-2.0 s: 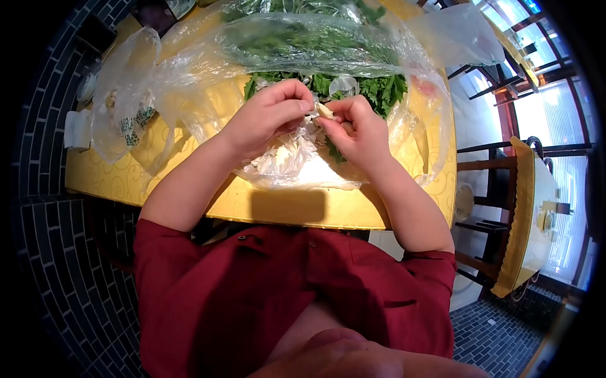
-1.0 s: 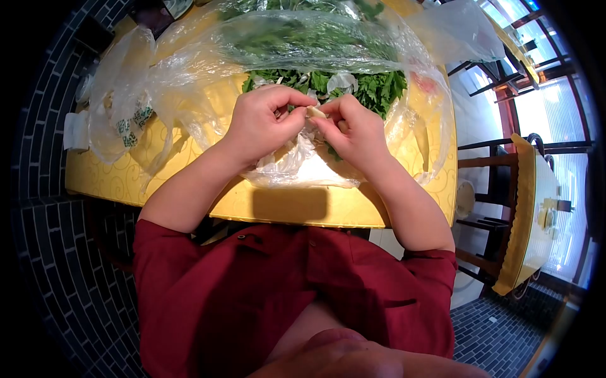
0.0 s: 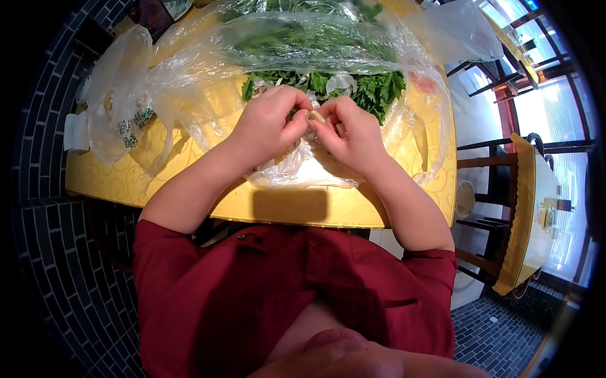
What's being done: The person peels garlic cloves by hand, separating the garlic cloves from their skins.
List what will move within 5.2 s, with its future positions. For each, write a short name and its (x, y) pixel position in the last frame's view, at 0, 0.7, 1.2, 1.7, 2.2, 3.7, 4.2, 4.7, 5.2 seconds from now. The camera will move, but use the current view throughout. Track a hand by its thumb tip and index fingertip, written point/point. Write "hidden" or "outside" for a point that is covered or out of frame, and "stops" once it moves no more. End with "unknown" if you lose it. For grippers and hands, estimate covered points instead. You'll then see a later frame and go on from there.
plump garlic clove: (316, 116) (320, 111) (316, 116) (315, 118) (328, 99) (318, 111) (317, 116) (316, 122) (314, 126)
left hand: (303, 112)/(304, 104) (288, 97)/(297, 92) (304, 119)/(308, 109) (301, 116)/(305, 110) (286, 101)/(289, 90) (305, 121)/(299, 121) (291, 105)/(285, 107) (304, 119)/(306, 114) (298, 112)/(298, 109)
right hand: (312, 127)/(324, 114) (319, 119)/(318, 104) (318, 123)/(313, 108) (317, 125)/(314, 109) (330, 104)/(327, 93) (326, 106)/(328, 107) (327, 105)/(323, 109) (322, 111)/(318, 99) (318, 117)/(318, 104)

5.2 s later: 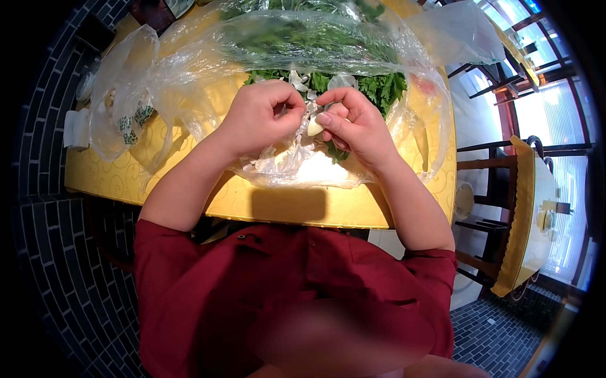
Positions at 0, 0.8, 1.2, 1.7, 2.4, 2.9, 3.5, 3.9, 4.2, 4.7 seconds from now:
plump garlic clove: (315, 126) (310, 126) (349, 113) hidden hidden hidden (341, 118) (345, 115) (344, 114) (333, 127)
slender garlic clove: hidden hidden (290, 93) (295, 94) (307, 96) (308, 95) (315, 105) (322, 108) (322, 110) (313, 130)
left hand: (299, 111)/(299, 108) (295, 102)/(291, 97) (294, 100)/(312, 80) (298, 102)/(308, 90) (303, 100)/(309, 87) (303, 100)/(313, 84) (308, 109)/(311, 93) (309, 113)/(314, 102) (302, 112)/(307, 103) (296, 102)/(295, 98)
right hand: (319, 117)/(319, 104) (315, 129)/(318, 117) (373, 89)/(363, 103) (315, 161)/(316, 155) (313, 156)/(318, 150) (331, 111)/(330, 109) (316, 120)/(319, 106) (321, 115)/(323, 105) (324, 114)/(323, 105) (312, 136)/(312, 125)

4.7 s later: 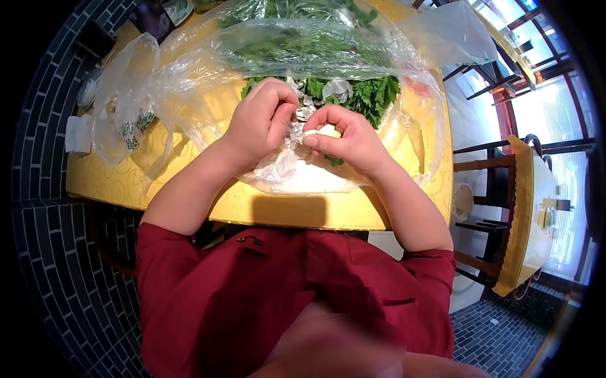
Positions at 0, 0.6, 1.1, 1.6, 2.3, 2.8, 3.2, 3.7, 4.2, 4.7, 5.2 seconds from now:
plump garlic clove: (329, 131) (337, 120) (338, 120) (339, 119) (340, 118) hidden hidden hidden hidden hidden hidden
slender garlic clove: (310, 135) (316, 114) (312, 115) (308, 114) (321, 110) (314, 118) (314, 119) (313, 120) (312, 122) (325, 106) (313, 118)
left hand: (292, 108)/(291, 104) (304, 119)/(303, 114) (301, 118)/(302, 114) (300, 115)/(299, 113) (289, 105)/(295, 98) (306, 121)/(306, 116) (304, 122)/(305, 120) (304, 123)/(305, 119) (300, 123)/(299, 122) (288, 108)/(287, 105) (300, 120)/(304, 113)
right hand: (309, 140)/(309, 130) (316, 126)/(322, 110) (315, 120)/(317, 115) (311, 122)/(312, 117) (316, 120)/(321, 107) (317, 126)/(319, 114) (318, 129)/(318, 116) (317, 129)/(320, 117) (316, 131)/(318, 119) (326, 111)/(320, 100) (317, 126)/(310, 112)

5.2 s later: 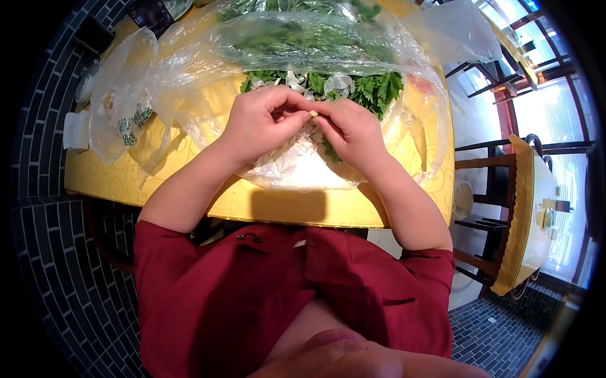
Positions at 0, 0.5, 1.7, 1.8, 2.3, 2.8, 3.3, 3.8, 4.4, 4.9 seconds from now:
slender garlic clove: (313, 113) (313, 115) (314, 110) (314, 111) (313, 112) (312, 114) (319, 113) (317, 111) (315, 130) (315, 126)
left hand: (300, 115)/(305, 108) (298, 116)/(304, 111) (303, 115)/(308, 99) (303, 115)/(306, 102) (303, 110)/(306, 106) (304, 111)/(301, 107) (284, 94)/(288, 91) (313, 119)/(306, 116) (315, 144)/(305, 141) (312, 139)/(305, 137)
right hand: (318, 121)/(311, 107) (318, 122)/(313, 109) (318, 118)/(313, 105) (318, 117)/(313, 104) (318, 119)/(312, 105) (316, 123)/(318, 107) (319, 119)/(320, 106) (321, 112)/(320, 109) (323, 124)/(326, 124) (328, 118)/(328, 118)

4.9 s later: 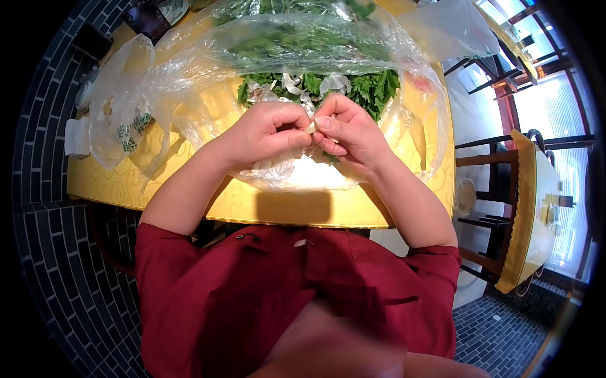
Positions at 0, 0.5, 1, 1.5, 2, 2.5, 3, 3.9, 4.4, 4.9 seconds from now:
plump garlic clove: hidden hidden (335, 119) (336, 120) (337, 122) (350, 115) (338, 123) (334, 133) hidden hidden
slender garlic clove: (311, 128) (312, 125) (308, 112) (310, 108) (324, 96) (325, 101) (326, 107) (319, 115) hidden hidden
left hand: (308, 141)/(301, 139) (305, 129)/(301, 139) (295, 113)/(298, 114) (293, 107)/(294, 110) (289, 101)/(291, 102) (287, 108)/(295, 97) (285, 253)/(313, 252) (292, 113)/(294, 106) (284, 102)/(285, 96) (277, 100)/(277, 94)
right hand: (323, 119)/(323, 119) (326, 121)/(327, 119) (312, 118)/(318, 116) (313, 115)/(312, 108) (332, 96)/(316, 87) (345, 90)/(329, 90) (325, 107)/(314, 97) (324, 105)/(310, 111) (371, 85)/(368, 81) (450, 23)/(451, 25)

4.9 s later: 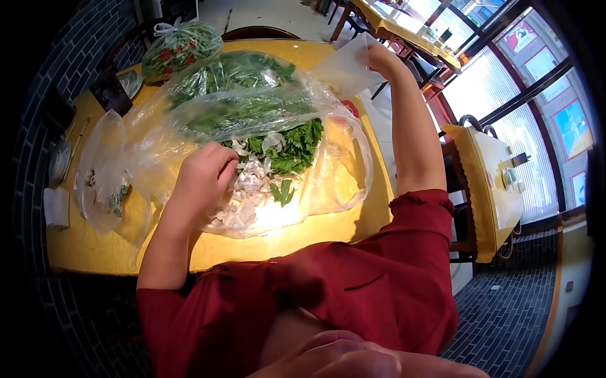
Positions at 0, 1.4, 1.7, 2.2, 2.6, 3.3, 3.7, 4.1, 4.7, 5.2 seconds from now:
partial garlic bulb: hidden (244, 171) (248, 180) (235, 179) hidden hidden hidden hidden hidden hidden
left hand: (234, 163)/(233, 159) (242, 165)/(241, 163) (243, 171)/(247, 174) (234, 161)/(242, 169) (238, 168)/(239, 169) (248, 176)/(247, 177) (247, 180)/(246, 177) (246, 180)/(248, 178) (246, 176)/(248, 175) (244, 179)/(245, 174)
right hand: (358, 59)/(360, 59) (243, 187)/(256, 178) (244, 189)/(253, 186) (258, 175)/(251, 189) (260, 178)/(251, 162) (258, 182)/(251, 165) stops

